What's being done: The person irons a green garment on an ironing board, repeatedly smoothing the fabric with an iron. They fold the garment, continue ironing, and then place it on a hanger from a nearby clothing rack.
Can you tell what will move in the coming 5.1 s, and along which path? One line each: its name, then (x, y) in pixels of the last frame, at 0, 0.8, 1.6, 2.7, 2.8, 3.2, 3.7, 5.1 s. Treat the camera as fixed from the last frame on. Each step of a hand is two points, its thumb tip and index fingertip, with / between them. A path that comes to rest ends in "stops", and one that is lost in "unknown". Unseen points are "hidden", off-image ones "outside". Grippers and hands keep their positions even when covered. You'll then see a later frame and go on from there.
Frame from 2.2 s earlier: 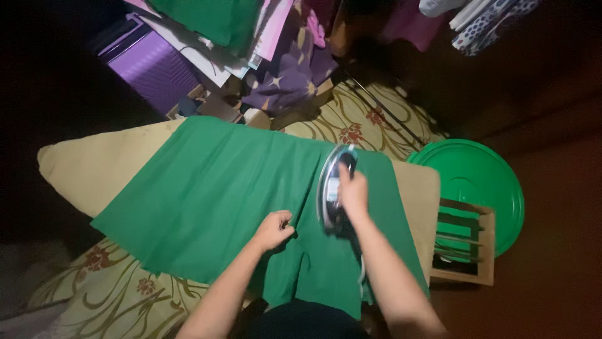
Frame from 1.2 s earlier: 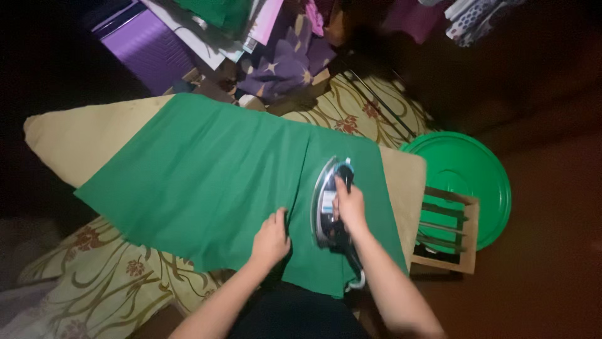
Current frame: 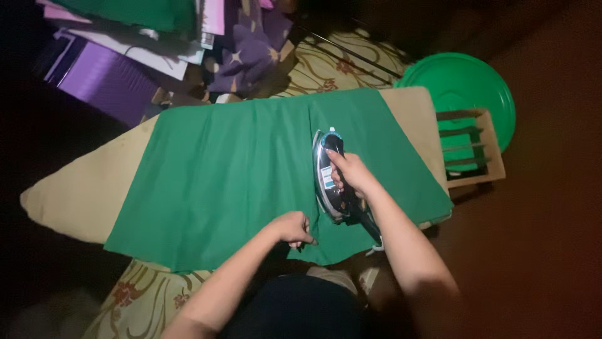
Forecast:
black and silver clothes iron: (334, 179) (333, 198) (364, 226) (397, 207) (408, 218) (426, 233) (362, 189) (413, 224)
left hand: (314, 244)/(300, 241) (315, 252)/(304, 250) (317, 249)/(308, 251) (328, 247)/(315, 257) (334, 239)/(312, 255) (335, 232)/(313, 234) (323, 223)/(310, 224) (321, 212)/(316, 181)
right hand: (330, 152)/(334, 169) (329, 173)/(335, 193) (367, 211)/(369, 228) (410, 181)/(407, 202) (422, 194)/(417, 214) (442, 209)/(436, 226) (360, 169)/(364, 184) (421, 197)/(420, 216)

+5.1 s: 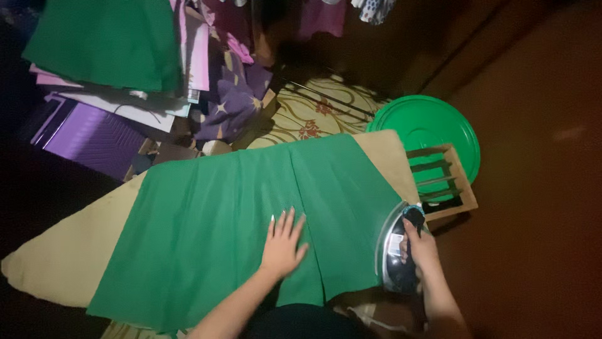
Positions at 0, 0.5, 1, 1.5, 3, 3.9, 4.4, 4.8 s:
black and silver clothes iron: (401, 249) (344, 190) (275, 165) (263, 174) (263, 163) (283, 216) (270, 174) (277, 200)
left hand: (309, 244)/(303, 213) (292, 249)/(284, 221) (263, 257)/(245, 240) (259, 255)/(242, 266) (258, 257)/(244, 266) (265, 273)/(251, 279) stops
right hand: (405, 222)/(407, 240) (349, 191)/(352, 177) (275, 160)/(276, 148) (262, 170)/(263, 161) (262, 159)/(266, 150) (284, 216)/(284, 202) (267, 168)/(271, 159) (278, 200)/(277, 189)

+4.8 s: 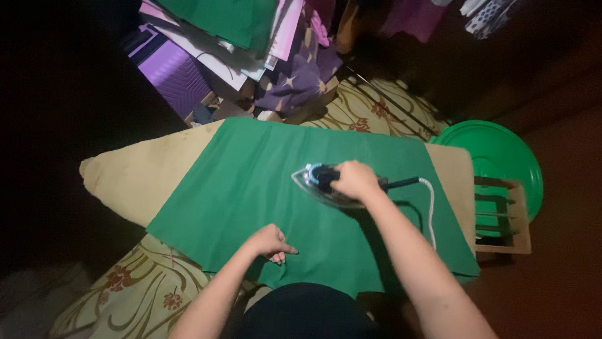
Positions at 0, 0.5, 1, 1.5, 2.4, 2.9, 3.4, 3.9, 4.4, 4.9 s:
black and silver clothes iron: (332, 186) (331, 208) (332, 164) (314, 194) (340, 215) (351, 162) (353, 223) (350, 214) (346, 222) (325, 201)
left hand: (293, 251)/(279, 253) (295, 249)/(280, 252) (297, 251)/(283, 255) (295, 251)/(282, 255) (294, 253)/(282, 254) (296, 253)/(284, 255) (299, 178)/(291, 177) (309, 165)/(298, 160) (293, 224)/(283, 213) (288, 250)/(278, 244)
right hand: (334, 186)/(334, 175) (331, 210)/(332, 196) (329, 146)/(336, 150) (309, 170)/(315, 187) (340, 190)/(342, 207) (351, 131)/(355, 150) (359, 198)/(359, 215) (359, 188)/(354, 203) (356, 194)/(350, 212) (334, 171)/(331, 190)

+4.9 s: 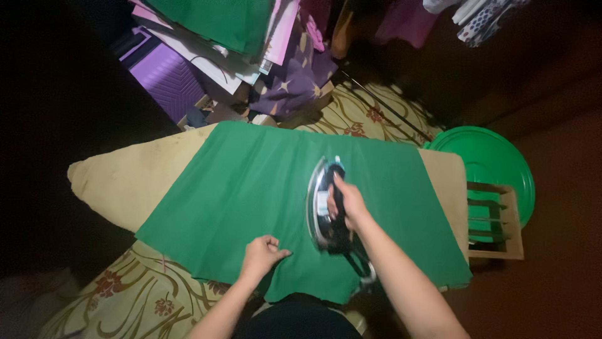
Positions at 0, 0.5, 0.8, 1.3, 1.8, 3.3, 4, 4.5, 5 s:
black and silver clothes iron: (328, 205) (311, 218) (309, 187) (339, 187) (343, 178) (309, 226) (316, 192) (344, 191) (350, 205)
left hand: (287, 254)/(277, 247) (284, 279)/(271, 278) (284, 283)/(266, 282) (301, 177)/(297, 165) (303, 189)/(295, 182) (269, 213)/(267, 211) (282, 216)/(273, 215) (287, 236)/(278, 237) (284, 235)/(274, 235)
right hand: (338, 175)/(334, 195) (317, 187)/(315, 208) (316, 159)/(312, 177) (350, 154)/(344, 171) (357, 149)/(349, 165) (315, 203)/(312, 221) (323, 162)/(321, 185) (353, 162)/(349, 182) (361, 178)/(357, 200)

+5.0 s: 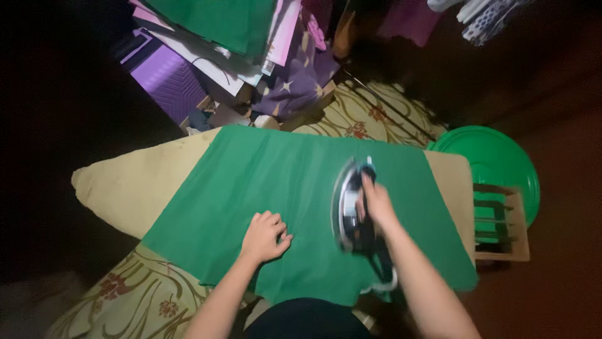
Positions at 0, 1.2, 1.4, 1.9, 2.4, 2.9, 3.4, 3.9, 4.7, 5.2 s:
black and silver clothes iron: (356, 205) (305, 202) (299, 183) (275, 197) (266, 181) (251, 201) (257, 176) (254, 197) (258, 226) (265, 210)
left hand: (289, 237)/(279, 238) (290, 269)/(281, 266) (281, 264)/(270, 262) (240, 231)/(227, 229) (231, 246)/(214, 240) (231, 246)/(215, 239) (224, 260)/(219, 250) stops
right hand: (366, 177)/(362, 199) (308, 173)/(307, 191) (301, 154)/(299, 173) (285, 169)/(281, 190) (280, 154)/(273, 174) (264, 174)/(258, 192) (270, 148)/(264, 167) (267, 171)/(260, 194) (272, 202)/(265, 220) (276, 187)/(273, 206)

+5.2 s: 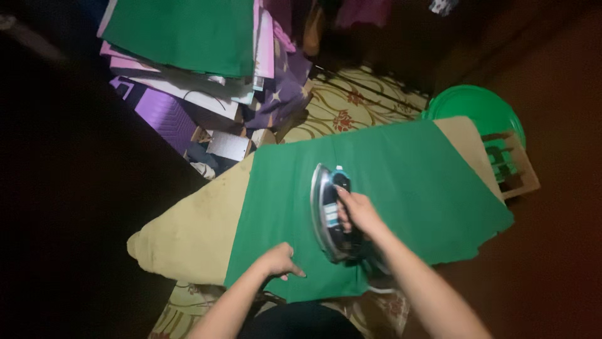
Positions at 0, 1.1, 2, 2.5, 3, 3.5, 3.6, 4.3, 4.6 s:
black and silver clothes iron: (336, 214) (366, 170) (363, 247) (345, 199) (318, 178) (302, 189) (295, 184) (274, 188) (272, 172)
left hand: (303, 274)/(294, 264) (300, 276)/(287, 268) (297, 279)/(286, 271) (300, 290)/(289, 278) (263, 242)/(251, 235) (267, 244)/(247, 227) (267, 245)/(245, 225) (265, 253)/(261, 247) (264, 254)/(261, 247)
right hand: (340, 188)/(342, 208) (356, 154)/(367, 167) (359, 262)/(376, 260) (347, 182)/(350, 192) (313, 149)/(321, 166) (301, 159)/(307, 176) (292, 152)/(298, 171) (270, 156)/(278, 174) (269, 138)/(274, 156)

